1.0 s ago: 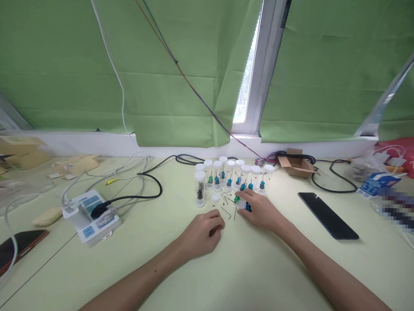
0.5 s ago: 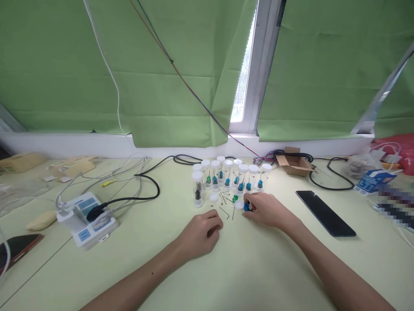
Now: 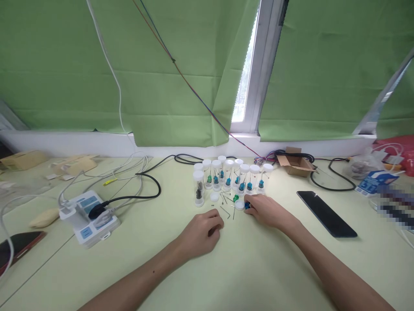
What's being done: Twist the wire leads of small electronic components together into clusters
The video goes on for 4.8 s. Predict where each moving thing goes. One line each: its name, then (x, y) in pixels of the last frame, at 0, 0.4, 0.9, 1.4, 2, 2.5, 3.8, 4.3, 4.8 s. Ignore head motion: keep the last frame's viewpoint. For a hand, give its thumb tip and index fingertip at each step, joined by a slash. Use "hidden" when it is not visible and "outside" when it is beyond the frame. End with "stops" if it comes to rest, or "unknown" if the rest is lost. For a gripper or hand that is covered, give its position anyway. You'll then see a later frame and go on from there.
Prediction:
small blue component: (247, 205) (249, 203) (230, 204) (228, 205) (222, 208) (220, 214) stops
left hand: (215, 229)/(223, 233) (215, 230)/(223, 233) (214, 230)/(223, 233) (215, 230)/(224, 233) (217, 219)/(216, 215) (217, 220)/(221, 219) (217, 216)/(217, 203) (217, 217)/(219, 209) (217, 216)/(220, 211)
right hand: (248, 208)/(252, 209) (251, 206)/(253, 207) (232, 207)/(229, 205) (230, 208)/(230, 208) (223, 213)/(223, 209) (221, 217)/(221, 217) (236, 201)/(231, 201) stops

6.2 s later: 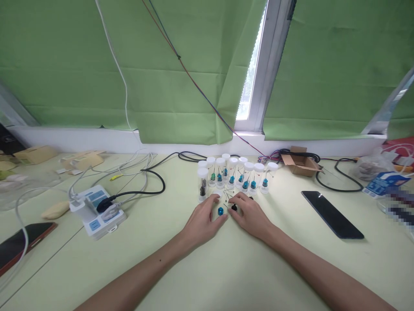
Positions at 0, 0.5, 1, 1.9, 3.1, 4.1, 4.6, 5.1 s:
left hand: (226, 213)/(220, 200) (225, 214)/(221, 201) (225, 214)/(222, 202) (223, 214)/(226, 211) stops
right hand: (231, 209)/(228, 204) (231, 210)/(229, 209) (233, 210)/(231, 211) (233, 209)/(230, 206) (231, 205)/(227, 192) (238, 198)/(230, 192) (236, 197)/(232, 197) (237, 197)/(232, 197)

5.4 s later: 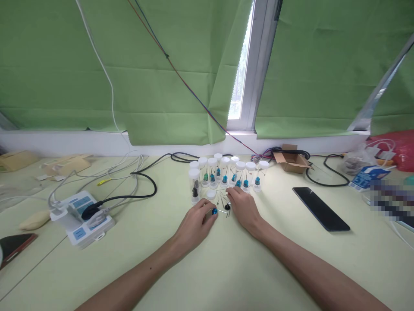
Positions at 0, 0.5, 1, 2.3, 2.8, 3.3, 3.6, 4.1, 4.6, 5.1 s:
small blue component: (214, 212) (214, 211) (214, 211) (216, 211) (214, 207) (214, 208) (215, 209) (214, 208) (210, 207) (205, 209)
thin metal wire lead: hidden (226, 191) (226, 191) (211, 200) (211, 196) (213, 195) (214, 196) (214, 196) (210, 196) (205, 198)
left hand: (215, 213)/(218, 214) (215, 213)/(217, 213) (215, 213)/(216, 213) (218, 213)/(219, 213) (216, 210)/(216, 209) (216, 211)/(216, 204) (216, 212)/(217, 207) (216, 212)/(217, 210) (212, 210)/(212, 210) (208, 211)/(209, 212)
right hand: (231, 194)/(227, 196) (233, 189)/(228, 189) (235, 189)/(229, 188) (225, 201)/(218, 202) (226, 200)/(220, 200) (226, 198)/(220, 199) (226, 198)/(219, 197) (228, 197)/(220, 193) (226, 202)/(220, 199) (220, 210)/(211, 202)

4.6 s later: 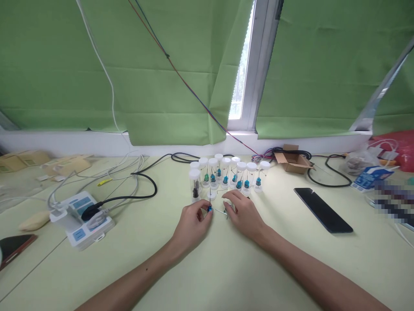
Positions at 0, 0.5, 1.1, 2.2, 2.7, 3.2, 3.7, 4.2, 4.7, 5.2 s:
small blue component: (210, 208) (206, 210) (206, 210) (208, 211) (210, 210) (216, 213) (220, 219) stops
thin metal wire lead: (210, 197) (206, 198) (206, 198) (208, 198) (210, 198) (214, 199) (217, 203) stops
left hand: (212, 211)/(213, 211) (209, 211)/(210, 213) (209, 210)/(209, 213) (211, 212)/(212, 213) (212, 212)/(213, 213) (223, 213)/(221, 213) (224, 216)/(225, 215) (223, 214)/(224, 213) stops
right hand: (227, 203)/(221, 199) (221, 211)/(211, 202) (218, 215)/(207, 206) (218, 215)/(208, 205) (220, 211)/(211, 204) (221, 206)/(219, 201) stops

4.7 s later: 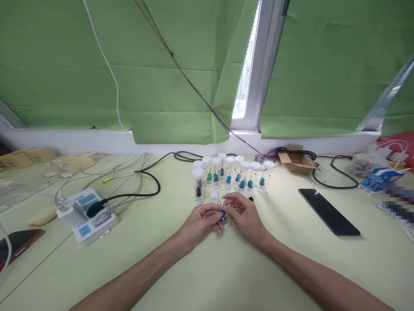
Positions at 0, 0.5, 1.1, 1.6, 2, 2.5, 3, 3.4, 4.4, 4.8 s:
small blue component: (223, 217) (223, 217) (223, 217) (221, 216) (221, 214) (221, 211) stops
left hand: (225, 214)/(227, 211) (225, 213)/(226, 211) (226, 213)/(225, 210) (225, 211)/(222, 211) (223, 209)/(221, 208) (222, 206)/(220, 206) stops
right hand: (224, 206)/(223, 199) (225, 205)/(224, 200) (226, 204)/(224, 202) (227, 202)/(225, 201) (228, 203)/(227, 204) (216, 224)/(213, 227) (215, 226)/(211, 226) (215, 225)/(211, 226) (215, 222)/(210, 225) (215, 222)/(208, 224)

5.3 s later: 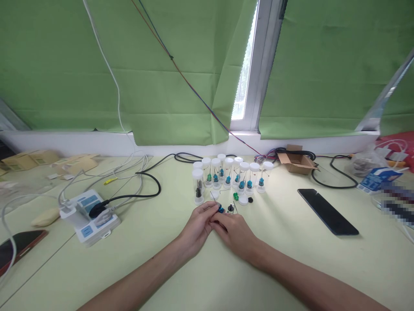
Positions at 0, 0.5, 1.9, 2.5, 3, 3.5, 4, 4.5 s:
thin metal wire lead: (214, 198) (213, 200) (224, 198) (222, 198) (223, 199) (223, 199) (222, 199) (218, 198)
left hand: (220, 206)/(219, 205) (220, 206)/(217, 206) (226, 212)/(231, 209) (228, 214)/(232, 210) (229, 215)/(233, 212) (229, 214)/(232, 212) (228, 214)/(230, 212) (226, 211)/(225, 211)
right hand: (215, 223)/(212, 227) (219, 220)/(214, 224) (224, 209)/(224, 212) (224, 209)/(223, 212) (223, 208)/(223, 212) (223, 208)/(224, 211) (230, 200)/(230, 203) (230, 213)/(226, 213)

